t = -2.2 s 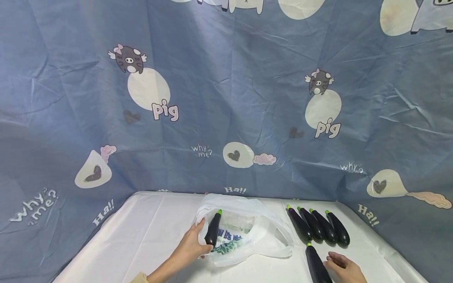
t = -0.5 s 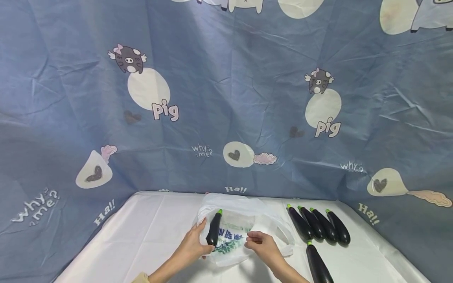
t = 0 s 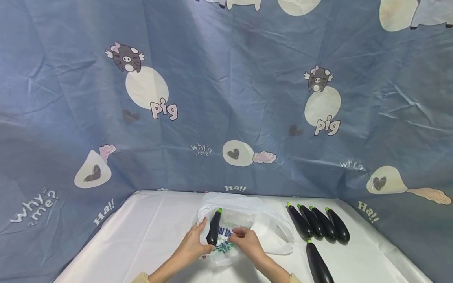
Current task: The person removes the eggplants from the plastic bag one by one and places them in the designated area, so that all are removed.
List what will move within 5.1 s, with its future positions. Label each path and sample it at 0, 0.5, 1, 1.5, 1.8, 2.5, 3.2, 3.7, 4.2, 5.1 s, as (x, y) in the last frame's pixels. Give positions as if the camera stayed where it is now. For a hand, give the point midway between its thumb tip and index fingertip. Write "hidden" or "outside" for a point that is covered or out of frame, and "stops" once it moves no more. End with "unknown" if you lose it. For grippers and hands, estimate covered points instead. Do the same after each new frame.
dark purple eggplant with green stem: (214, 228) (214, 228) (214, 228) (214, 227) (213, 227) (214, 227) (223, 233) (231, 244) (250, 251) (278, 256)
right hand: (227, 235) (217, 229) (213, 228) (210, 230) (208, 231) (211, 231) (220, 236) (229, 246) (248, 252) (277, 258)

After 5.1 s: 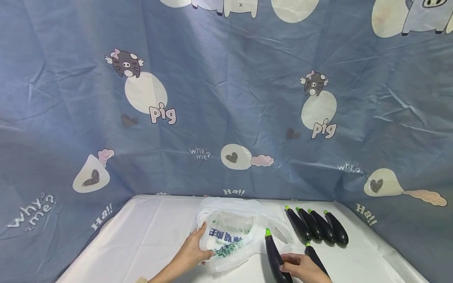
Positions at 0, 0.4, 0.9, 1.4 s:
dark purple eggplant with green stem: (277, 259) (296, 258) (318, 259) hidden
right hand: (276, 261) (296, 261) (317, 260) unknown

